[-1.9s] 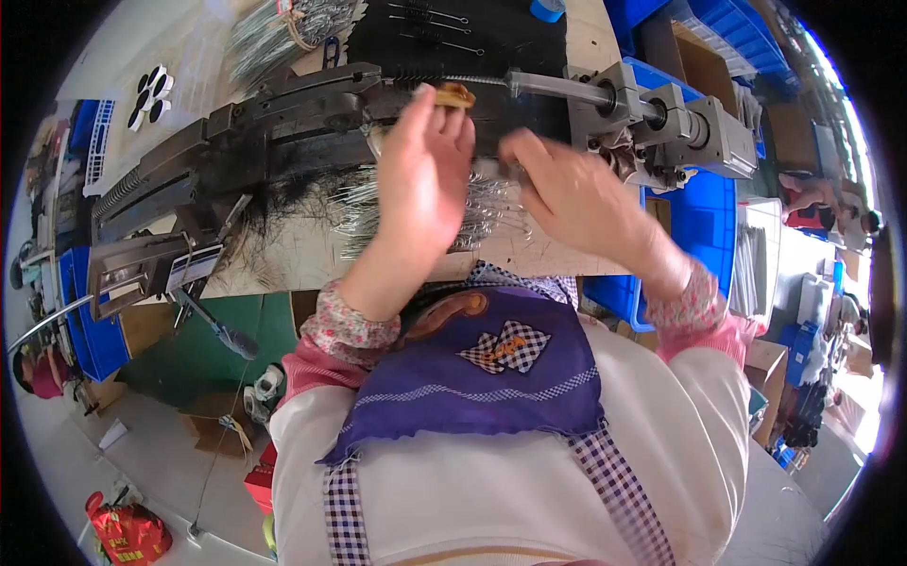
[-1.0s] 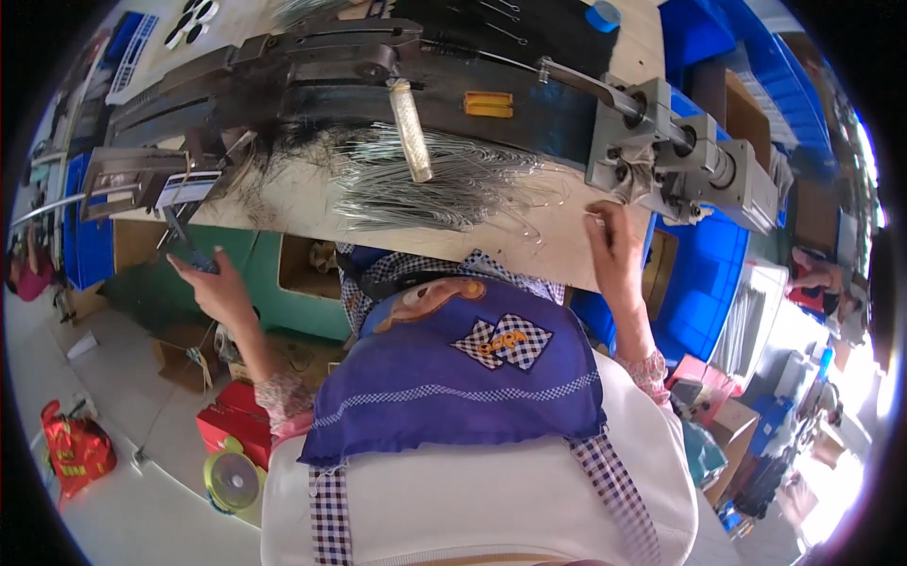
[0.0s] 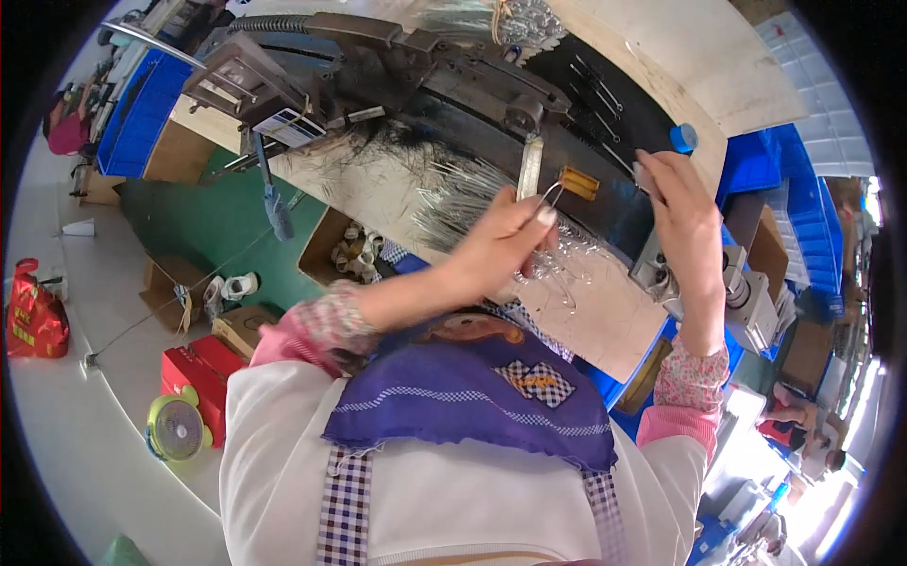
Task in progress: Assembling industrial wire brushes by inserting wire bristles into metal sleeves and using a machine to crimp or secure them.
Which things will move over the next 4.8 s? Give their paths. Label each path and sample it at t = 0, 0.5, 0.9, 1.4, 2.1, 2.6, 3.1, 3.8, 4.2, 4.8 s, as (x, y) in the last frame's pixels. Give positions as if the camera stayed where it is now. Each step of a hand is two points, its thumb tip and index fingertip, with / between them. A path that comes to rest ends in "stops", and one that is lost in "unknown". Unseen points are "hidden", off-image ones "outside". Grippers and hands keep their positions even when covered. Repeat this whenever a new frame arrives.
yellow bristle holder: (578, 183) (578, 183) (578, 183) (578, 183) (578, 183) (581, 188) (659, 292) (589, 138) (593, 136) (575, 124)
small grey metal plate: (645, 180) (610, 181) (643, 101) (594, 115) (570, 116) (638, 201) (688, 291) (621, 116) (643, 109) (577, 116)
silver clamp lever: (530, 167) (423, 120) (412, 124) (450, 136) (511, 160) (520, 163) stops
looped wire brush: (602, 146) (585, 139) (610, 92) hidden hidden hidden hidden hidden hidden hidden
looped wire brush stem: (543, 204) (586, 188) (614, 179) (566, 97) (552, 105) (592, 132) stops
left hand: (535, 208)/(538, 230) (362, 129)/(401, 123) (614, 198)/(606, 207) (541, 112)/(538, 105) (538, 180)/(527, 165) (353, 116)/(373, 128) (618, 167)/(617, 192) (576, 133)/(586, 163) (551, 109)/(619, 143) (520, 92)/(596, 122)
right hand: (660, 196)/(649, 163) (632, 176)/(629, 166) (629, 126)/(637, 115) (576, 119)/(580, 105) (563, 125)/(566, 112) (592, 176)/(607, 180) (672, 266)/(677, 271) (604, 128)/(591, 123) (635, 136)/(625, 102) (600, 130)/(593, 116)

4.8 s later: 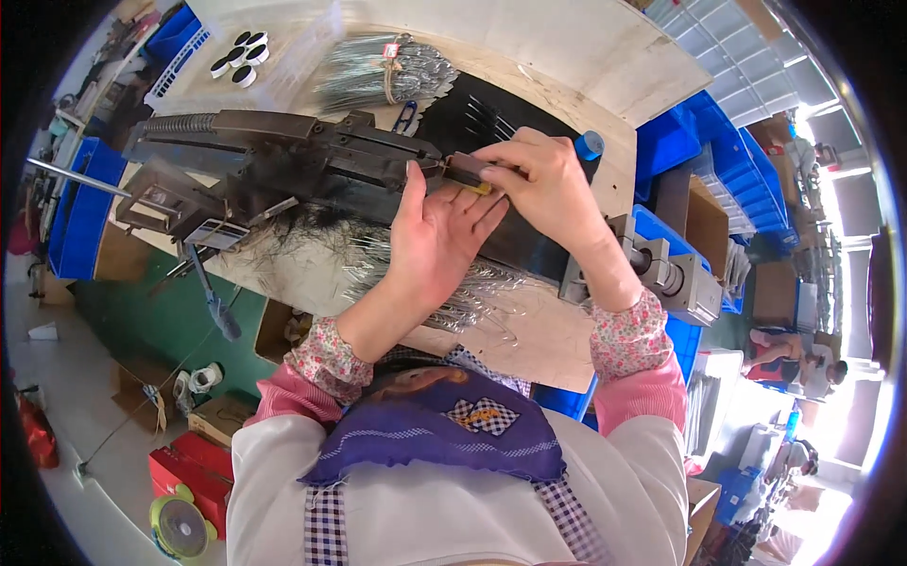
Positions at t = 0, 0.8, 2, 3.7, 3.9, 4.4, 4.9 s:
yellow bristle holder: (468, 175) (467, 174) (488, 223) stops
small grey metal plate: (469, 166) (492, 155) (558, 323) hidden hidden (473, 161) (460, 162)
blue-handled lever: (224, 318) (224, 318) (193, 306) (224, 319) stops
looped wire brush stem: (468, 174) (468, 174) (468, 174) (503, 116) hidden hidden hidden
looped wire brush stem: hidden hidden (518, 308) (499, 264) (527, 212) (448, 156) (438, 158)
left hand: (411, 159)/(488, 166) (398, 163)/(472, 171) (210, 303)/(166, 288) (479, 278)/(469, 285) (522, 220)/(512, 232) (401, 216)/(420, 207) (427, 223)/(436, 218)
right hand: (494, 173)/(485, 160) (508, 174)/(508, 151) (546, 318)/(550, 307) (521, 138)/(531, 133) (534, 188)/(540, 171) (458, 168)/(459, 151) (446, 170)/(445, 159)

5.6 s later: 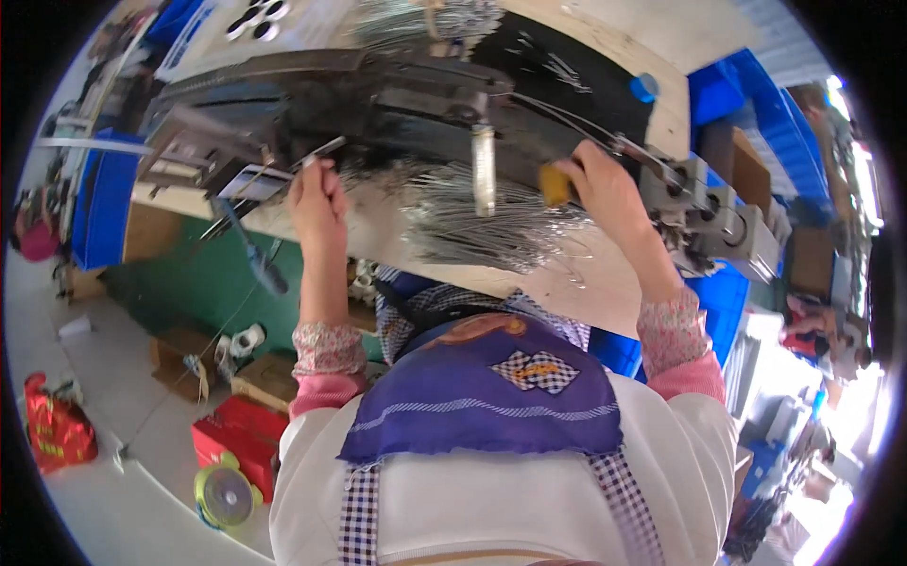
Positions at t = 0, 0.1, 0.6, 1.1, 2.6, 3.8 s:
yellow bristle holder: (554, 184) (517, 229) (579, 186) (655, 134) (546, 104) (547, 101)
small grey metal plate: (595, 185) (602, 197) hidden hidden (551, 100) (557, 79)
left hand: (313, 159)/(332, 163) (336, 157)/(358, 163) (611, 145)/(610, 174) (543, 111)/(554, 133) (483, 87)/(553, 98) (473, 86)/(549, 101)
right hand: (566, 168)/(583, 163) (585, 195)/(601, 193) (536, 236)/(545, 225) (665, 154)/(654, 125) (577, 113)/(565, 101) (590, 102)/(580, 81)

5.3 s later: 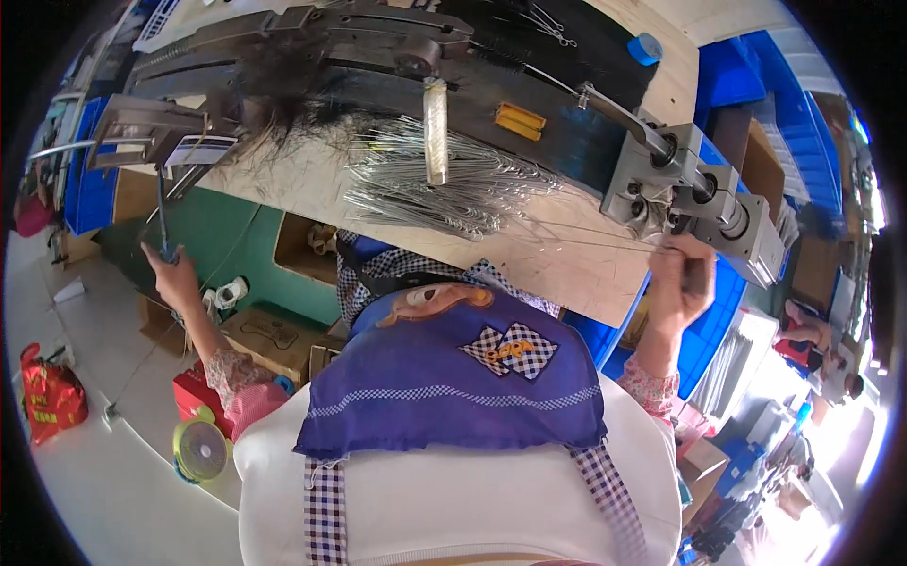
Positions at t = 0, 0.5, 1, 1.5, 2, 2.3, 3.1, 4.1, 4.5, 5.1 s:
yellow bristle holder: (520, 120) (520, 120) (520, 120) (520, 120) (520, 120) (520, 120) (520, 120) (659, 163) (525, 48) (505, 63)
small grey metal plate: (694, 275) (607, 155) (566, 93) (552, 85) (536, 77) (491, 47) (472, 47) (698, 160) (634, 90) (537, 22)
silver clamp lever: (435, 132) (435, 132) (435, 132) (435, 132) (435, 132) (435, 132) (415, 119) stops
blue-handled lever: (167, 255) (220, 232) stops
looped wire brush stem: (524, 68) (524, 68) (529, 31) (532, 1) hidden hidden hidden hidden hidden hidden
looped wire brush stem: (595, 238) (509, 172) (422, 44) (474, 171) (508, 70) (458, 32) (447, 37) (510, 58) stops
left hand: (184, 247)/(148, 250) (470, 220)/(480, 163) (486, 111)/(501, 143) (456, 183)/(468, 188) (485, 76)/(491, 72) (407, 112)/(433, 115) (451, 122)/(457, 114) (570, 110)/(565, 149) (493, 65)/(507, 90) (486, 48)/(539, 81)
right hand: (661, 248)/(666, 243) (564, 134)/(548, 118) (575, 103)/(558, 74) (564, 29)/(566, 24) (530, 91)/(539, 72) (473, 52)/(475, 33) (460, 54)/(458, 42) (659, 144)/(669, 157) (556, 56)/(538, 34) (517, 47)/(510, 53)

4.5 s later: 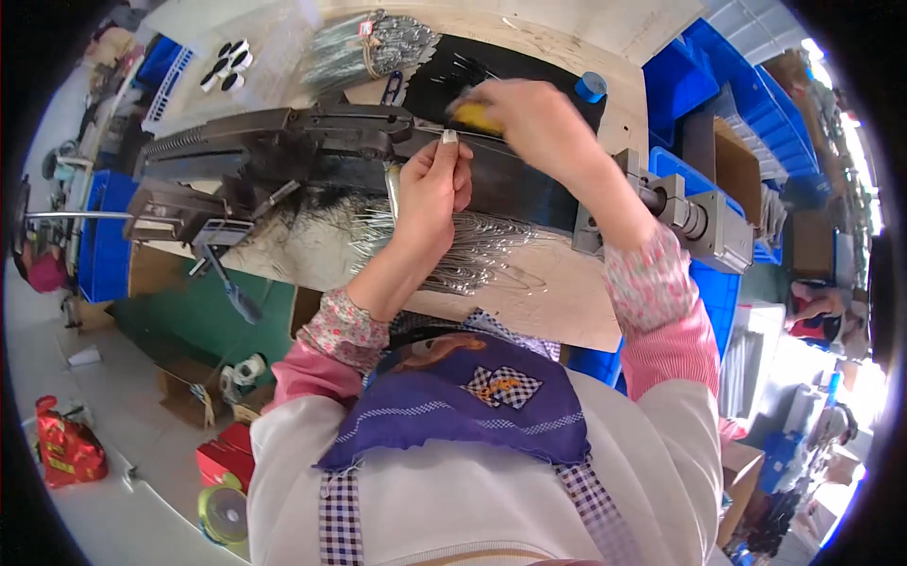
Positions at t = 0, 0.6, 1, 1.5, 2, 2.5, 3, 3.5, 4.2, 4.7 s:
yellow bristle holder: (476, 116) (463, 132) (441, 128) (449, 131) (454, 135) (454, 133) (444, 120) (440, 125) (465, 209) (465, 209)
small grey metal plate: (567, 130) (482, 90) (427, 149) (450, 122) (459, 108) (457, 123) hidden hidden hidden hidden
left hand: (452, 137)/(467, 156) (443, 124)/(492, 142) (385, 128)/(468, 127) (383, 128)/(460, 123) (383, 134)/(460, 129) (380, 129)/(457, 129) (378, 132)/(456, 125) (370, 123)/(437, 130) (372, 275)/(372, 233) (252, 296)/(208, 294)
right hand: (502, 117)/(484, 101) (469, 117)/(466, 122) (477, 146)/(451, 119) (482, 126)/(470, 117) (488, 122)/(474, 108) (487, 127)/(479, 117) (467, 121)/(457, 114) (475, 154)/(474, 139) (548, 295)/(553, 287) (641, 243)/(641, 244)

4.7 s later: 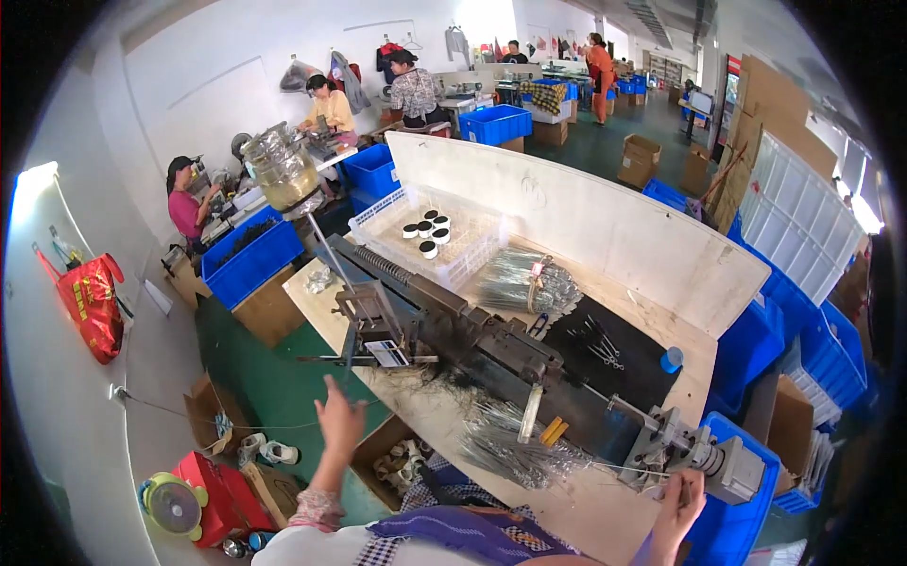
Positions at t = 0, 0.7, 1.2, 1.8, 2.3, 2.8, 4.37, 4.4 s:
small grey metal plate: hidden (597, 396) (603, 398) (609, 402) (579, 364) (573, 369) hidden hidden
silver clamp lever: (530, 413) (537, 410) (483, 363) (483, 363) (483, 363) (527, 402) stops
looped wire brush stem: (590, 391) (582, 388) (596, 355) hidden hidden hidden hidden hidden
looped wire brush stem: (633, 470) (545, 407) (566, 402) (591, 394) (560, 354) (560, 360) (583, 377) (583, 377)
left hand: (364, 407)/(333, 379) (545, 423)/(549, 435) (468, 399)/(478, 404) (570, 400)/(566, 397) (522, 411)/(525, 416) (543, 415)/(539, 404) (616, 404)/(610, 423) (611, 400)/(606, 419)
right hand: (672, 478)/(671, 478) (608, 404)/(604, 389) (608, 388)/(606, 381) (603, 406)/(603, 394) (564, 365)/(568, 358) (562, 376)/(568, 365) (590, 444)/(595, 440) (589, 448)/(594, 444)

